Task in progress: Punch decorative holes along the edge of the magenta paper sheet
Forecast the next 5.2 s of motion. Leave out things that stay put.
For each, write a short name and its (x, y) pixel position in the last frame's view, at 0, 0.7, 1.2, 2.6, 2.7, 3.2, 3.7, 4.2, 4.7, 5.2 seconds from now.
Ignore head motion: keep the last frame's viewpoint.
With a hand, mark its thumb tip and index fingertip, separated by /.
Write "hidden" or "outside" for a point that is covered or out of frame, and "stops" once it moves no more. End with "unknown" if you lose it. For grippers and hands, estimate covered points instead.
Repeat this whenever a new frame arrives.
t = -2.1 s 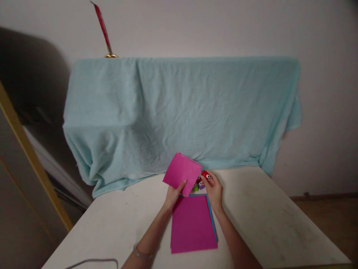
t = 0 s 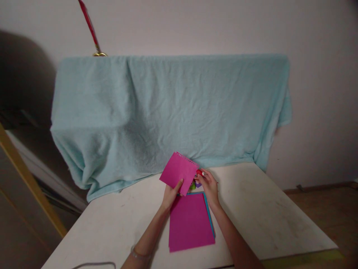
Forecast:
folded magenta paper sheet: (179, 173) (172, 171) (170, 171) (178, 172) stops
small red craft punch: (200, 173) (208, 173) (211, 172) (204, 176) (203, 177) (198, 176) (195, 177) stops
left hand: (182, 180)/(177, 174) (176, 178)/(173, 174) stops
right hand: (201, 176)/(202, 169) (206, 173)/(209, 171) (208, 173)/(211, 168) (207, 171)/(204, 179) (205, 172)/(203, 177) (198, 175)/(196, 176) (194, 178)/(193, 177) stops

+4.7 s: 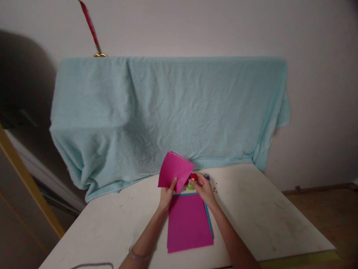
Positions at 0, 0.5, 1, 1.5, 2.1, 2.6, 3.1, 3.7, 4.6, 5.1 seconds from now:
folded magenta paper sheet: (176, 171) (176, 171) (177, 172) (178, 172) (181, 173) (182, 174) (184, 176) (184, 176) (184, 177) (188, 184)
left hand: (176, 179)/(171, 171) (176, 179)/(172, 172) (176, 179)/(171, 172) (177, 180)/(173, 172) (179, 180)/(175, 172) (179, 181)/(176, 174) (180, 182)/(181, 182) (180, 182)/(181, 183) (180, 182)/(181, 180) (185, 186)/(187, 186)
right hand: (192, 180)/(191, 176) (192, 180)/(191, 177) (192, 179)/(191, 178) (193, 179)/(193, 179) (193, 179)/(194, 183) (194, 178)/(196, 181) (194, 180)/(195, 180) (195, 180)/(195, 180) (195, 179)/(195, 180) (198, 179)/(198, 183)

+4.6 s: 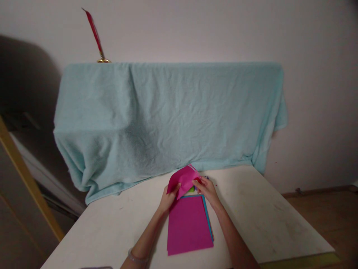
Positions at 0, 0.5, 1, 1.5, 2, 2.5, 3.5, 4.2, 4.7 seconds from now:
folded magenta paper sheet: (183, 179) (188, 186) (183, 171) (169, 179) (169, 181) (168, 180) (165, 178) stops
small red craft punch: (197, 181) (197, 180) (197, 180) (188, 186) (187, 186) (186, 185) (185, 186) (188, 183) (183, 189)
left hand: (180, 184)/(181, 182) (185, 188)/(187, 188) (179, 184)/(186, 180) (190, 189)/(193, 198) unknown
right hand: (195, 181)/(195, 182) (198, 181)/(198, 185) (197, 179)/(196, 180) (188, 186)/(187, 187) (186, 187)/(185, 187) (186, 186)/(184, 186) (185, 187)/(184, 186) (190, 184)/(190, 181) (183, 191)/(183, 187)

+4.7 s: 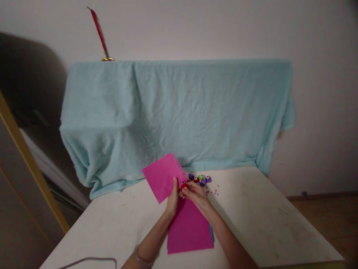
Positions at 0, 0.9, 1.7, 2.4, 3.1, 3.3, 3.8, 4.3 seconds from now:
folded magenta paper sheet: (164, 176) (168, 176) (167, 176) (165, 178) (169, 177) (170, 176) (173, 175) (174, 175)
left hand: (176, 181)/(185, 192) (179, 181)/(186, 195) (178, 181)/(187, 193) (178, 182)/(188, 185) (180, 185)/(186, 188) stops

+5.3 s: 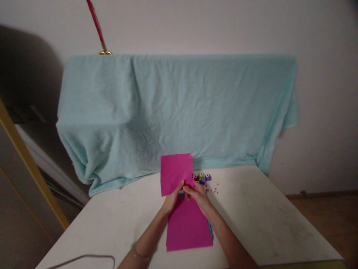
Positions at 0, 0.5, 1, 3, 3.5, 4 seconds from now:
folded magenta paper sheet: (177, 173) (178, 173) (180, 173) (168, 171) stops
small red craft punch: (187, 187) (189, 187) (189, 187) (190, 182) (194, 181) (190, 181)
left hand: (181, 184)/(186, 189) (188, 190)/(191, 193) (190, 189)/(192, 192) (177, 179)/(183, 181) stops
right hand: (185, 187)/(185, 186) (186, 188)/(188, 186) (187, 187)/(190, 189) (188, 185)/(188, 181) (196, 178)/(195, 178) (189, 182)/(187, 180)

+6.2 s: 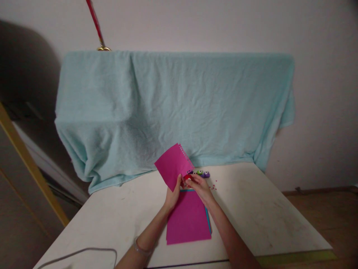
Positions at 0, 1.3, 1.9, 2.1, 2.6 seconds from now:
folded magenta paper sheet: (174, 165) (178, 166) (181, 167) stops
left hand: (181, 177)/(184, 180) (183, 179)/(186, 182) (184, 180)/(187, 188) stops

